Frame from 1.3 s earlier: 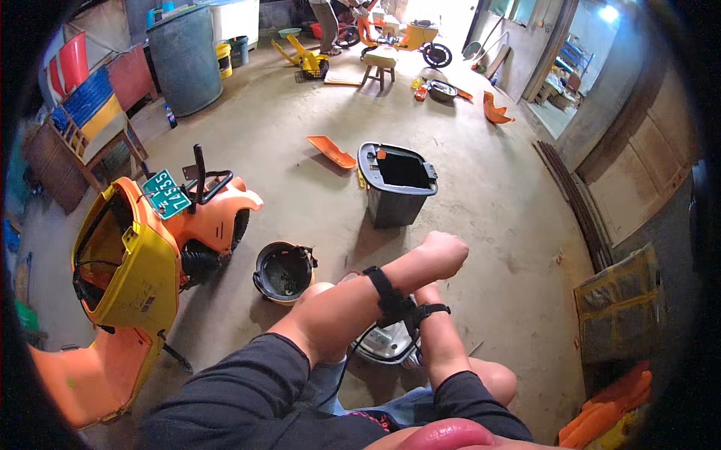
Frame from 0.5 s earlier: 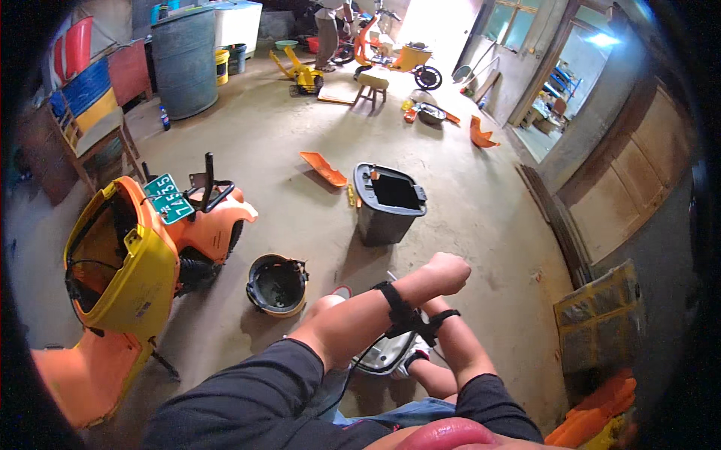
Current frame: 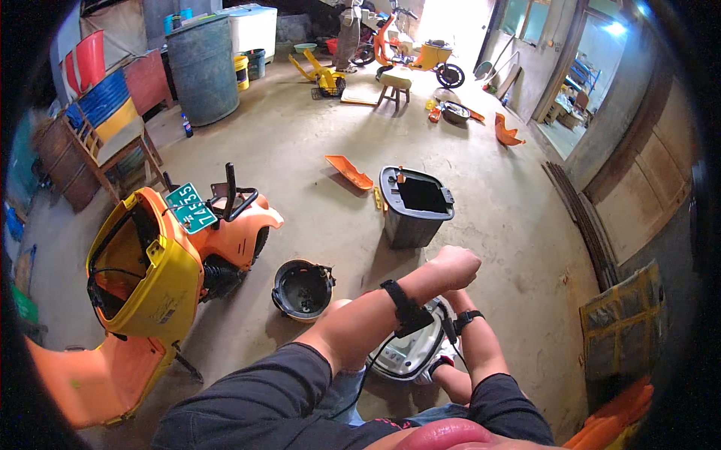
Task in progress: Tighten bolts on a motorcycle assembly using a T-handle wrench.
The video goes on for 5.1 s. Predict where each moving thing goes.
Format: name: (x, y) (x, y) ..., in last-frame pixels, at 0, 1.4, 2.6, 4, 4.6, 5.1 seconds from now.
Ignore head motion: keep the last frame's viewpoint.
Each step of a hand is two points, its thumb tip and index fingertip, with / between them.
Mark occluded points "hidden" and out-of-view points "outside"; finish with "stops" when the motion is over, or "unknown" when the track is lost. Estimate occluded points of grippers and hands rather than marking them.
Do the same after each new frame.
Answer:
metal T-handle socket wrench: hidden hidden (432, 295) hidden hidden (523, 266)
left hand: (466, 275)/(463, 273) (467, 280)/(469, 278) (472, 265)/(465, 261) (456, 261)/(448, 259) (450, 265)/(442, 261) (431, 217)/(436, 217)
right hand: (427, 278)/(436, 269) (429, 291)/(432, 279) (430, 286)/(431, 290) (435, 262)/(429, 268) (429, 257)/(432, 260) (562, 233)/(553, 225)

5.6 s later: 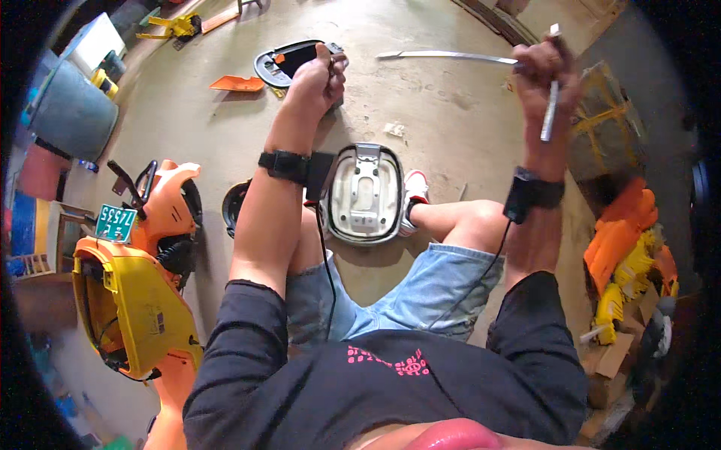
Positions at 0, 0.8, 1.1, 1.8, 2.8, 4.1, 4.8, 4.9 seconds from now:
metal T-handle socket wrench: (473, 56) (443, 66) (425, 66) (416, 80) hidden (475, 115) (437, 84) (433, 80)
left hand: (321, 44)/(344, 59) (312, 59)/(325, 67) (320, 55)/(333, 61) (351, 46)/(358, 51) (363, 175)/(357, 178) (366, 235)/(368, 239) (301, 75)/(312, 84) (311, 76)/(320, 80)
right hand: (562, 43)/(563, 54) (518, 63)/(518, 67) (508, 57)/(507, 60) (473, 55)/(471, 63) (496, 74)/(492, 80) (482, 83)/(472, 90) (504, 75)/(499, 82) (508, 76)/(503, 83)

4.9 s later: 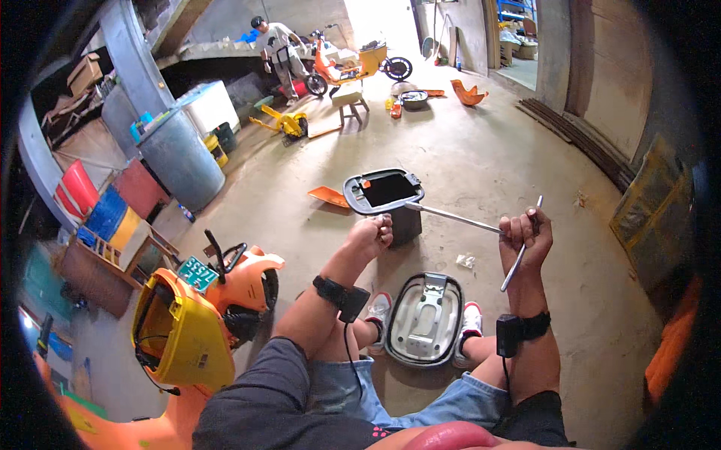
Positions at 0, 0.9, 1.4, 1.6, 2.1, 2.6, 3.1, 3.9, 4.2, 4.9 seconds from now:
metal T-handle socket wrench: (471, 222) (460, 222) (464, 224) (469, 221) (475, 218) (463, 213) (462, 223) (444, 238) (447, 232) (438, 276)
left hand: (380, 210)/(387, 215) (390, 207)/(390, 214) (392, 202)/(398, 200) (395, 199)/(401, 197) (392, 189)/(399, 185) (391, 189)/(396, 188) (396, 206)/(404, 213) (378, 213)/(386, 220) (396, 223)/(397, 229) (436, 293)/(434, 295)
right hand: (540, 207)/(534, 216) (537, 207)/(532, 214) (539, 209)/(532, 216) (544, 207)/(539, 214) (549, 211)/(548, 217) (540, 209)/(544, 219) (529, 208)/(528, 213) (473, 231)/(475, 234) (477, 230)/(474, 234) (443, 276)/(450, 278)

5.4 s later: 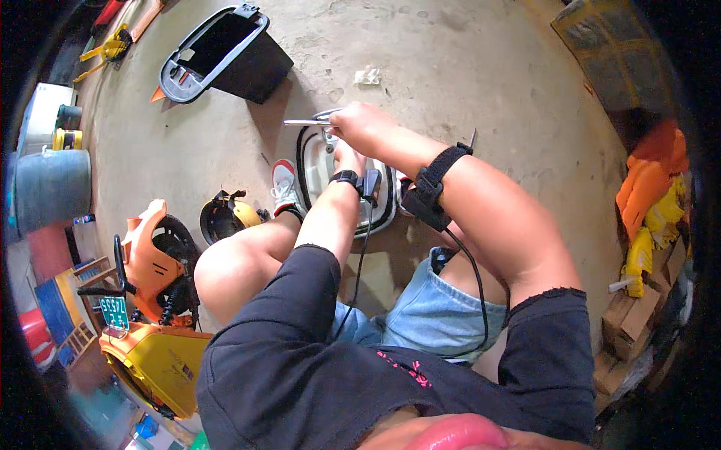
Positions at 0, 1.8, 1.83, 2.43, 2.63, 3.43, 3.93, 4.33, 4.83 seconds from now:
metal T-handle socket wrench: (327, 125) (348, 123) (349, 117) (343, 106) (341, 120) (353, 114) (346, 121) (343, 105) (349, 117)
left hand: (350, 127)/(353, 133) (313, 100)/(307, 102) (309, 84)/(301, 93) (280, 65)/(276, 76) (289, 64)/(278, 73) (274, 73)/(267, 78) (281, 75)/(275, 83) (280, 80)/(275, 87) (295, 75)/(290, 85)
right hand: (333, 132)/(341, 129) (344, 93)/(356, 91) (344, 87)/(358, 88) (354, 91)/(354, 91) (345, 102)/(366, 94) (338, 96)/(351, 95) (320, 92)/(332, 97) (348, 94)/(354, 85) (343, 101)/(342, 102)

